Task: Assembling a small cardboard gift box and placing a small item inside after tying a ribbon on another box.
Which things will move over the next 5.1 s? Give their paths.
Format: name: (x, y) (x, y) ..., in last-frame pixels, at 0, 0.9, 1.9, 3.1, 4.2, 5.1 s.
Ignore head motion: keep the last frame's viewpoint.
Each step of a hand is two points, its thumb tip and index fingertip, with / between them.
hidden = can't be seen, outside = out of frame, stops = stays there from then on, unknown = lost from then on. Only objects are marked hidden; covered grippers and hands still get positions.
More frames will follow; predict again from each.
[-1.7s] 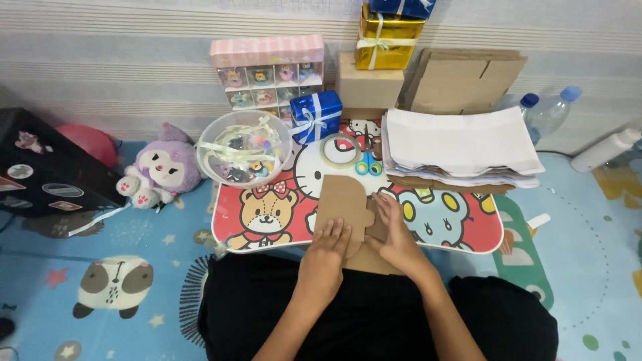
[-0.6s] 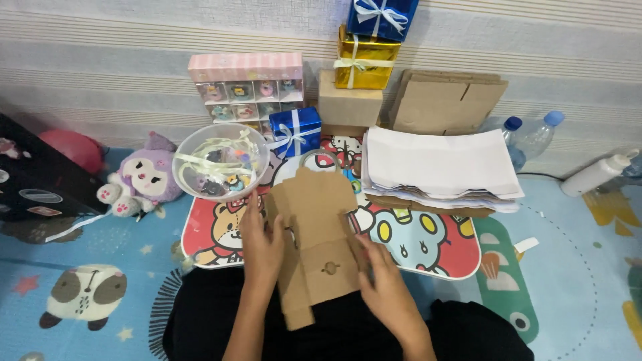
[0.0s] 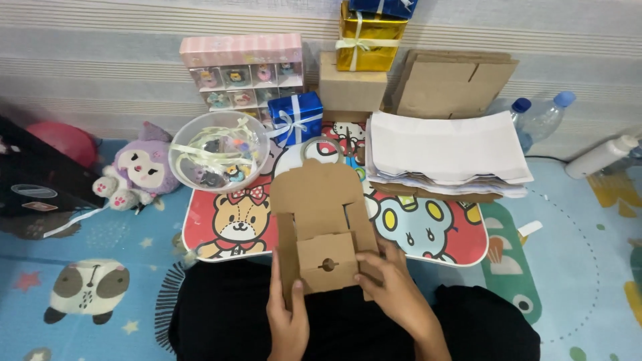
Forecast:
small brown cardboard folding box: (323, 231) (332, 251) (332, 247) (318, 236) (325, 219) (332, 223)
left hand: (299, 285)/(277, 254) (325, 271)/(319, 244) (325, 268)/(314, 232) (266, 291)/(295, 269) (312, 292)/(301, 268) (286, 274)/(302, 255)
right hand: (358, 281)/(355, 260) (350, 289)/(364, 243) (336, 291)/(348, 239) (347, 289)/(342, 256) (347, 273)/(351, 270) (341, 289)/(341, 271)

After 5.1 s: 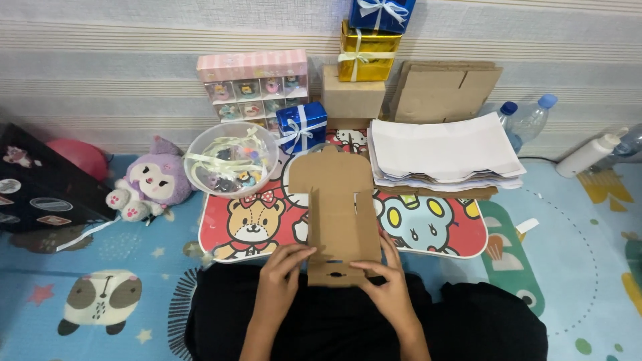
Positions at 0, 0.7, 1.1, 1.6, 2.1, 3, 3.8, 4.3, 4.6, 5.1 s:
small brown cardboard folding box: (339, 219) (342, 194) (339, 196) (335, 195) stops
left hand: (298, 267)/(314, 249) (320, 250)/(316, 235) (310, 246)/(310, 237) (307, 245)/(308, 237) (310, 245)/(311, 234) (310, 245)/(310, 233) (312, 245)/(309, 229) (311, 245)/(309, 231) (310, 244)/(307, 225) (321, 245)/(320, 232)
right hand: (350, 282)/(350, 265) (352, 250)/(363, 249) (376, 274)/(369, 239) (375, 247)/(375, 243) (359, 251)/(360, 239) (356, 245)/(366, 220) (342, 247)/(344, 225) (349, 253)/(358, 221) (355, 252)/(363, 228) (350, 246)/(351, 228)

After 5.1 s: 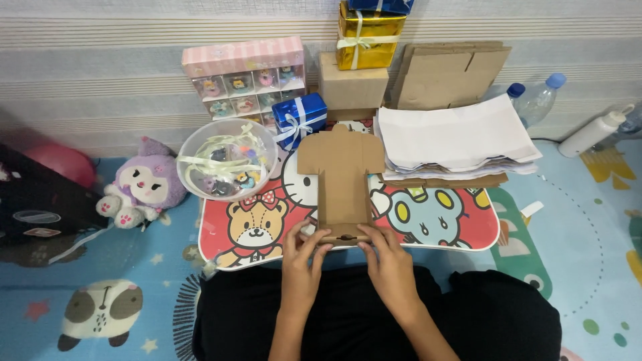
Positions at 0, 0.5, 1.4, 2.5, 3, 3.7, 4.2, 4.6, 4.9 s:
left hand: (331, 246)/(329, 231) (324, 248)/(326, 238) (330, 246)/(332, 242) (330, 246)/(329, 244) (335, 265)/(336, 252) (346, 280)/(317, 202) (346, 266)/(331, 219) (345, 266)/(314, 188) (343, 266)/(319, 196)
right hand: (362, 245)/(362, 226) (368, 247)/(363, 239) (370, 243)/(368, 236) (374, 244)/(370, 234) (366, 262)/(364, 252) (372, 253)/(385, 201) (365, 239)/(374, 187) (367, 239)/(370, 188) (366, 237)/(363, 193)

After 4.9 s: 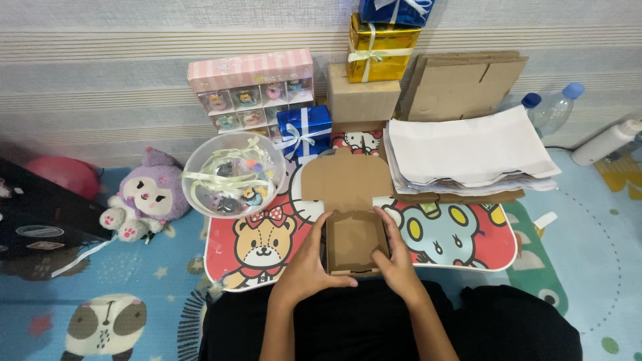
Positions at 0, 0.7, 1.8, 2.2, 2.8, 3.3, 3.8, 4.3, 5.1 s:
small brown cardboard folding box: (352, 212) (352, 212) (352, 212) (354, 212) (356, 211) (355, 211) (356, 211) (357, 206) (356, 199)
yellow and blue figurine in clear wrapper: (252, 196) (252, 196) (252, 196) (252, 196) (252, 196) (252, 196) (252, 196) (252, 196) (255, 179)
left hand: (354, 288)/(328, 214) (356, 290)/(333, 215) (355, 289)/(330, 215) (356, 290)/(334, 215) (360, 282)/(326, 212) (362, 279)/(326, 213) (359, 281)/(328, 212) (337, 254)/(335, 228) (354, 273)/(328, 209)
right hand: (378, 257)/(374, 210) (378, 257)/(372, 212) (374, 256)/(374, 212) (375, 258)/(377, 212) (383, 243)/(386, 212) (377, 238)/(380, 208) (375, 234)/(381, 207) (313, 247)/(303, 234) (259, 184)/(244, 162)

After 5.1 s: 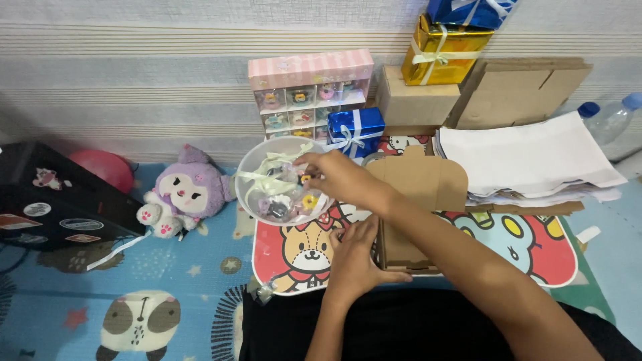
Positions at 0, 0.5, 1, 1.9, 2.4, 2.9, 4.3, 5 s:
yellow and blue figurine in clear wrapper: (306, 180) hidden hidden (407, 231) (441, 240) (404, 245) (388, 252) (390, 253)
left hand: (410, 283)/(379, 215) (409, 284)/(382, 218) (411, 281)/(387, 229) (411, 283)/(378, 214) stops
right hand: (311, 186)/(296, 163) (334, 186)/(325, 180) (317, 193)/(313, 192) (403, 233)/(418, 208) (438, 247)/(442, 220) (409, 251)/(408, 225) (392, 245)/(388, 241) (410, 245)/(396, 235)

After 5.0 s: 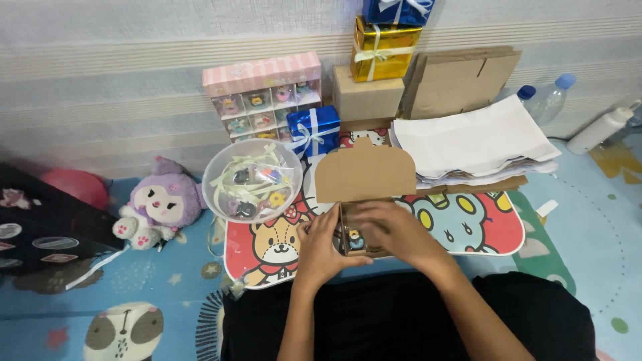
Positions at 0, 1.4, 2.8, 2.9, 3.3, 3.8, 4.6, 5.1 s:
left hand: (372, 263)/(338, 205) (373, 265)/(339, 204) (371, 264)/(331, 212) (373, 266)/(343, 213) (368, 270)/(361, 207) (372, 267)/(341, 203) (372, 271)/(332, 204) (373, 272)/(343, 207)
right hand: (367, 228)/(355, 220) (390, 262)/(386, 203) (394, 261)/(401, 212) (394, 261)/(402, 214) (393, 263)/(399, 212) (394, 264)/(400, 206) (390, 266)/(416, 196) (356, 231)/(348, 203)

